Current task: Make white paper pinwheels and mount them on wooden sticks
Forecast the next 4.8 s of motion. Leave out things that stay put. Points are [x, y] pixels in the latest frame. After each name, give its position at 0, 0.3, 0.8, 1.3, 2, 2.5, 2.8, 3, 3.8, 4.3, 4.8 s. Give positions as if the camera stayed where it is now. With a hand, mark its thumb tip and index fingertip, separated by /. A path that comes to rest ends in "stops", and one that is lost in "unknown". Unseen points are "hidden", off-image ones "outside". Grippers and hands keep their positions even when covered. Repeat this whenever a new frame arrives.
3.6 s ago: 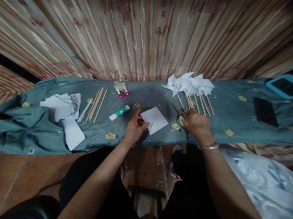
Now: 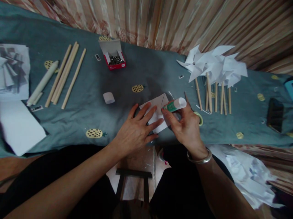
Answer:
green and white glue stick: [174, 106] [172, 105] [168, 107] [169, 109] [173, 111] [175, 111] [176, 109] [176, 107] [173, 105] [170, 108] [172, 109]
right hand: [164, 111]/[168, 106] [162, 110]/[166, 107] [159, 113]/[163, 108] [160, 116]/[163, 110] [164, 117]/[164, 111] [166, 117]/[166, 110] [166, 115]/[167, 109] [166, 113]/[167, 108] [163, 112]/[166, 105] [161, 114]/[163, 109] [164, 116]/[165, 112]

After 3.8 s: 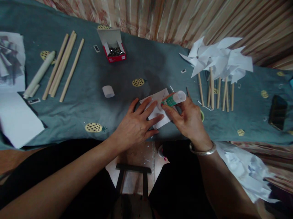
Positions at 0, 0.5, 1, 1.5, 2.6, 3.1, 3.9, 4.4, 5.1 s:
white paper square for a pinwheel: [158, 108] [158, 108] [158, 108] [158, 108] [158, 108] [158, 108] [158, 108] [161, 109] [163, 115]
green and white glue stick: [174, 100] [170, 102] [173, 104] [212, 92] [165, 103] [161, 105] [151, 107] [120, 94] [120, 94]
white glue stick cap: [108, 92] [108, 92] [108, 92] [108, 92] [136, 105] [140, 108] [135, 112] [105, 99] [105, 99]
left hand: [156, 131]/[162, 117] [157, 131]/[162, 117] [156, 132]/[162, 117] [156, 132]/[162, 116] [139, 110]/[140, 102] [142, 113]/[145, 103] [139, 114]/[141, 105] [136, 116]/[143, 105] [155, 130]/[160, 127]
right hand: [163, 107]/[167, 100] [161, 109]/[164, 104] [164, 111]/[166, 107] [200, 94]/[199, 92] [174, 104]/[172, 101] [170, 105]/[168, 103] [158, 108]/[158, 103] [175, 122]/[167, 117] [175, 132]/[171, 127]

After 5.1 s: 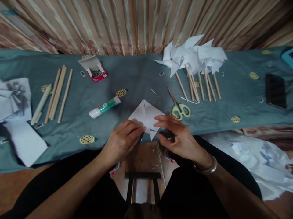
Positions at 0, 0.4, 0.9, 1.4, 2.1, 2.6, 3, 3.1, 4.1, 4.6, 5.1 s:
left hand: [142, 134]/[146, 129] [143, 134]/[149, 128] [142, 132]/[149, 128] [142, 131]/[148, 127] [143, 130]/[149, 126] [143, 130]/[149, 127] [145, 132]/[148, 127] [145, 132]/[149, 128] [147, 133]/[149, 131] [144, 138]/[146, 137] [145, 139]/[151, 134]
right hand: [160, 132]/[154, 128] [152, 128]/[150, 130] [153, 125]/[151, 127] [154, 125]/[150, 128] [155, 126]/[146, 123] [152, 128]/[142, 124] [149, 128]/[140, 124] [152, 127]/[142, 123] [167, 126]/[154, 122] [156, 133]/[153, 134] [154, 127]/[151, 129]

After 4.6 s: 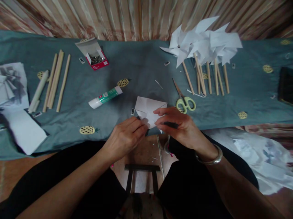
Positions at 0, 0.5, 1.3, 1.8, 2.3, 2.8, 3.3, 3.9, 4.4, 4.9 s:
left hand: [146, 130]/[147, 129] [147, 132]/[153, 126] [147, 131]/[153, 127] [148, 130]/[153, 126] [148, 130]/[152, 127] [146, 130]/[152, 125] [146, 130]/[152, 125] [147, 129]/[150, 129] [146, 126]/[147, 123] [150, 130]/[151, 124]
right hand: [158, 125]/[156, 127] [157, 119]/[153, 121] [156, 120]/[153, 119] [155, 120]/[152, 120] [155, 119]/[152, 120] [156, 118]/[151, 121] [156, 119]/[150, 119] [150, 123]/[144, 121] [166, 112]/[155, 102] [166, 119]/[156, 115]

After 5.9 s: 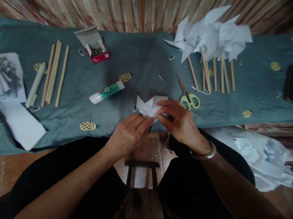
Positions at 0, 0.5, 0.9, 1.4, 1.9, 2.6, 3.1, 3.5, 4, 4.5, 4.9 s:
left hand: [149, 127]/[155, 121] [150, 128]/[156, 124] [151, 129]/[156, 124] [150, 129]/[156, 124] [150, 129]/[156, 124] [150, 128]/[157, 125] [153, 127]/[154, 125] [150, 123]/[153, 120] [156, 126]/[158, 121] [152, 124]/[155, 121] [152, 126]/[155, 124]
right hand: [159, 115]/[156, 117] [158, 115]/[157, 117] [158, 115]/[156, 116] [159, 115]/[156, 116] [159, 115]/[152, 115] [159, 118]/[148, 115] [156, 119]/[147, 115] [169, 115]/[155, 105] [171, 113]/[161, 102] [176, 113]/[162, 106] [167, 118]/[164, 116]

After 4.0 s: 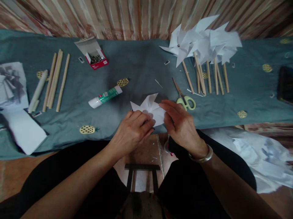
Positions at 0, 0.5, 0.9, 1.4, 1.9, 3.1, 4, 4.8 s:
left hand: [153, 128]/[154, 124] [149, 126]/[152, 124] [149, 128]/[152, 126] [152, 132]/[159, 126] [153, 132]/[160, 127] [152, 129]/[158, 126] [153, 129]/[158, 127] [154, 130]/[155, 129]
right hand: [167, 115]/[157, 105] [172, 115]/[159, 109] [163, 120]/[160, 119] [155, 119]/[152, 119] [155, 118]/[153, 114] [159, 119]/[154, 121] [160, 119]/[149, 118] [154, 122]/[145, 118]

